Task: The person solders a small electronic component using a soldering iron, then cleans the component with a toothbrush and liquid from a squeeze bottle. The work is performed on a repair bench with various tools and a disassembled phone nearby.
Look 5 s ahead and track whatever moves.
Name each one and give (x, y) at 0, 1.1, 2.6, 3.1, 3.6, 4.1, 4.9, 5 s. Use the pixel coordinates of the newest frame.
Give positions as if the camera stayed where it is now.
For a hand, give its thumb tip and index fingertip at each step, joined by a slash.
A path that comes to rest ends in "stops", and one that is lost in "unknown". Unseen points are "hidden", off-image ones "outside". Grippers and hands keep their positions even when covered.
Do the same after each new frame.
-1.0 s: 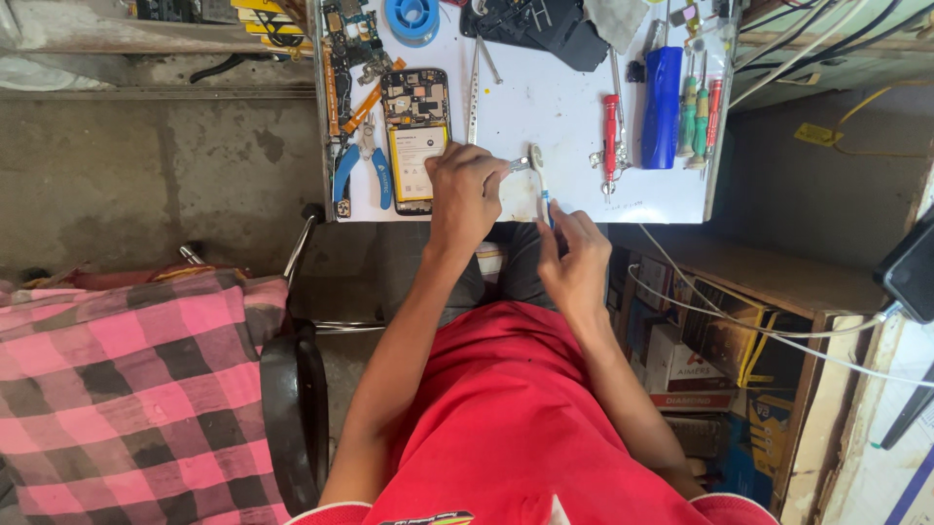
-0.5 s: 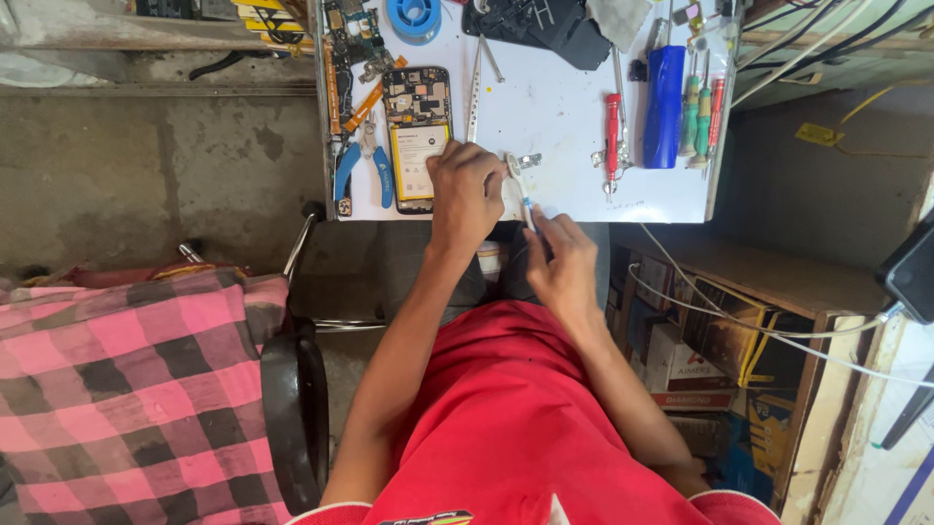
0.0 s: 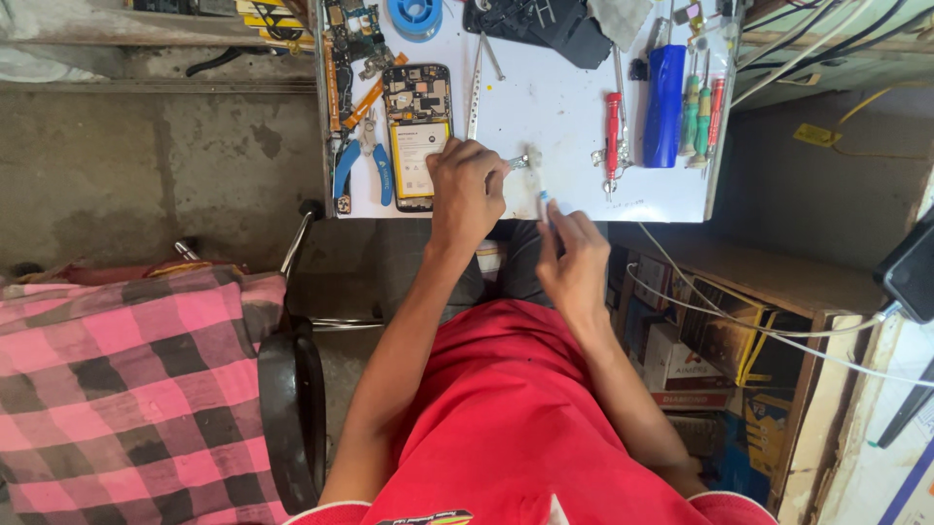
blue and white toothbrush: (544, 204) (536, 205) (557, 233) (555, 206) (555, 205) (546, 209) (546, 201) (539, 204)
right hand: (547, 225)/(551, 201) (540, 227)/(543, 200) (557, 249)/(563, 224) (556, 226)/(563, 200) (556, 223)/(561, 199) (550, 229)/(555, 205) (544, 222)/(550, 197) (542, 225)/(547, 199)

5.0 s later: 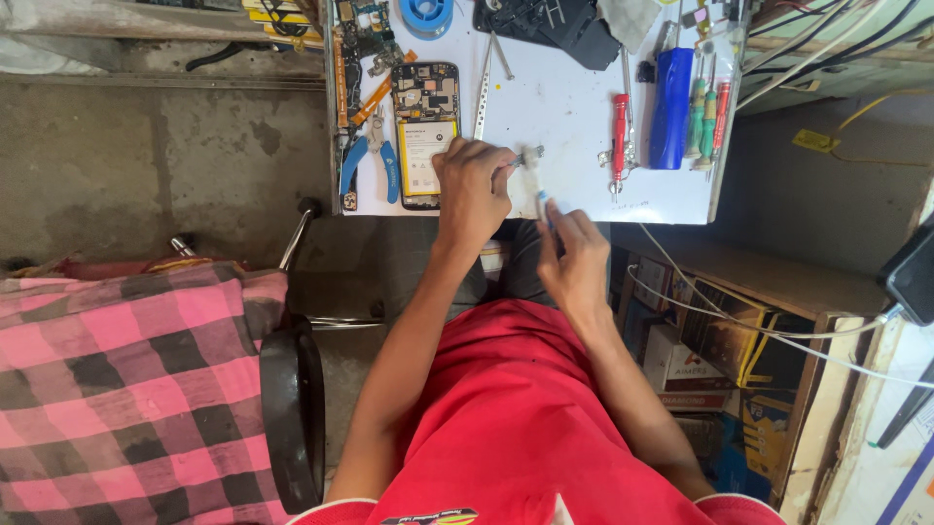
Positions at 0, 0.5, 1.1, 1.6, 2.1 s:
blue and white toothbrush: (543, 204) (543, 209) (540, 204) (584, 156) (576, 160)
right hand: (545, 225)/(550, 200) (546, 227)/(551, 202) (543, 219)/(549, 194) (582, 174)/(601, 155) unknown

